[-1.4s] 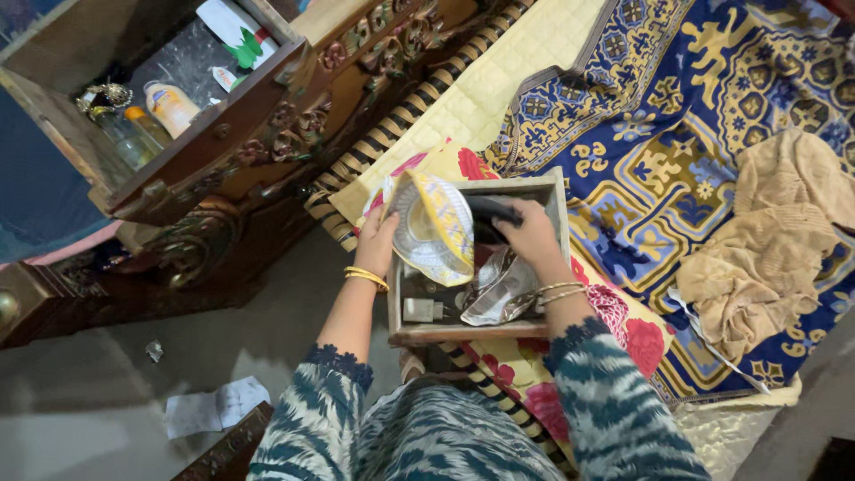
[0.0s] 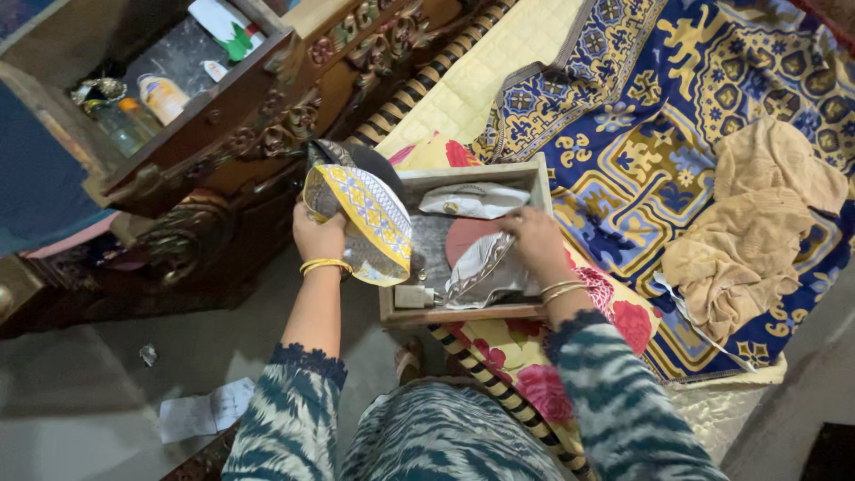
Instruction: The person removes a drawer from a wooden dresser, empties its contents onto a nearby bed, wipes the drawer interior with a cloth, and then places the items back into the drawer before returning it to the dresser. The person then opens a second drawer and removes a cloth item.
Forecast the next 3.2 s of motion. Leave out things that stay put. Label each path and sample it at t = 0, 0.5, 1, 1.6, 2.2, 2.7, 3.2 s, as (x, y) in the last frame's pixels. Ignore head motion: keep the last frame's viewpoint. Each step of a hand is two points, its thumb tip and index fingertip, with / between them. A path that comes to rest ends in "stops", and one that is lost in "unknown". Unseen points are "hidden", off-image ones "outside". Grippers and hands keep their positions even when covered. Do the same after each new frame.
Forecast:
yellow and white embroidered cap: (363, 222) (411, 212) (421, 214) (327, 231) (362, 206) (430, 206) (505, 206)
black cap: (358, 163) (380, 187) (416, 181) (370, 189) (329, 196) (380, 162) hidden
brown and white patterned cap: (482, 270) (440, 278) (457, 259) (368, 249) (401, 221) (425, 201) (530, 255)
folded white cap: (473, 200) (473, 200) (473, 200) (443, 211) (369, 130) (378, 204) (552, 202)
left hand: (345, 211)/(324, 198) (410, 211)/(367, 211) (444, 234)/(405, 210) (324, 243)/(302, 234) (360, 217)/(335, 213) (389, 211)/(367, 191) (519, 187)/(519, 171)
right hand: (515, 230)/(501, 228) (452, 221)/(432, 210) (450, 176)/(445, 184) (486, 217)/(495, 197) (459, 198)/(463, 188) (422, 230)/(434, 215) (539, 224)/(550, 196)

